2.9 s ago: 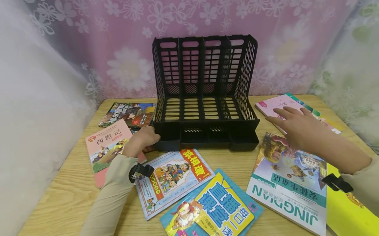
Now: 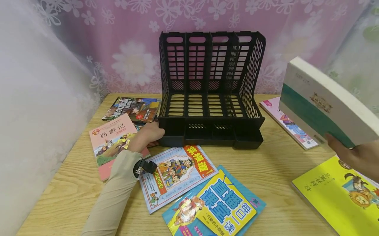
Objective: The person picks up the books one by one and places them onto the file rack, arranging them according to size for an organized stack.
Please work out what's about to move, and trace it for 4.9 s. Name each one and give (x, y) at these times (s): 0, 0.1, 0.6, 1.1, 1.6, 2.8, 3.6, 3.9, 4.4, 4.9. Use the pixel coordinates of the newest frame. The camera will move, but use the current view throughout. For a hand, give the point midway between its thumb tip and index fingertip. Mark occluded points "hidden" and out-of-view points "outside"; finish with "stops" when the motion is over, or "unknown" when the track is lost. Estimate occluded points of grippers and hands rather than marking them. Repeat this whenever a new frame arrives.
white and teal book: (329, 106) (329, 99) (312, 78) (304, 66) (286, 61) (255, 74) (252, 74) (251, 74) stops
right hand: (331, 119) (330, 115) (312, 97) (298, 83) (282, 75) (252, 91) (251, 90) (250, 91) (252, 82) (258, 86)

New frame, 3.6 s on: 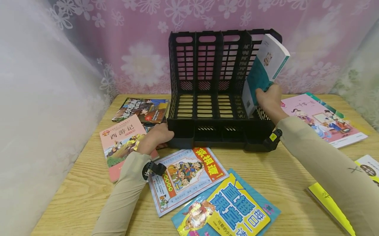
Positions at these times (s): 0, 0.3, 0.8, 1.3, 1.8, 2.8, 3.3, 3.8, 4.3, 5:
pink illustrated book: (321, 120) (321, 120) (321, 120) (321, 120) (321, 120) (321, 120) (320, 119) (322, 117) (323, 117) (324, 99)
right hand: (264, 91) (262, 91) (265, 82) (272, 86) (298, 102) unknown

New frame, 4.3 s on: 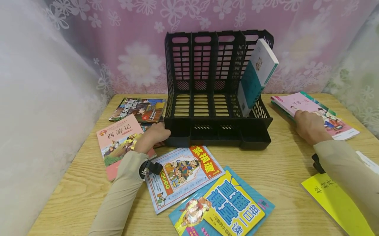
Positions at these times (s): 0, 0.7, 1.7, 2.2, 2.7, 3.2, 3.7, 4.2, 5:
pink illustrated book: (313, 114) (314, 97) (325, 68) (336, 49) (339, 54) (332, 57) (318, 56) (300, 59) (276, 61)
right hand: (303, 121) (320, 111) (334, 82) (341, 70) (356, 61) (346, 66) (325, 66) (310, 71) (282, 71)

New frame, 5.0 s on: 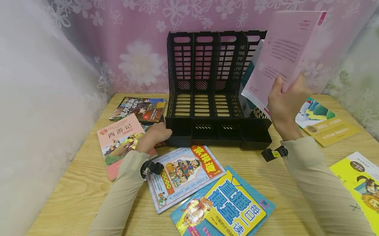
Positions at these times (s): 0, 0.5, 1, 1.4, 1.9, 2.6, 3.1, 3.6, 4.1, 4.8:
pink illustrated book: (281, 62) (268, 69) (269, 59) (265, 60) (259, 63) (255, 72) (253, 73) (257, 75) stops
right hand: (284, 71) (274, 77) (270, 66) (268, 63) (262, 68) (256, 84) (256, 91) (264, 99) (258, 98) (302, 115)

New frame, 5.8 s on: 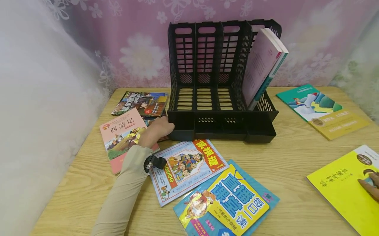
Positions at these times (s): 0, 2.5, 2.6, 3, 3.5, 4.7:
yellow book with lion cover: hidden hidden hidden (350, 104) (344, 81) (273, 51)

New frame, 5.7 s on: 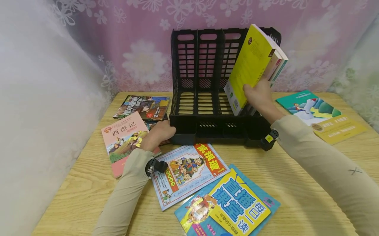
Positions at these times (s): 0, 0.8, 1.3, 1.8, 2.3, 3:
yellow book with lion cover: (249, 69) (241, 73) (240, 71) (238, 73) stops
right hand: (248, 79) (244, 82) (243, 82) (241, 82) (244, 81) (270, 91)

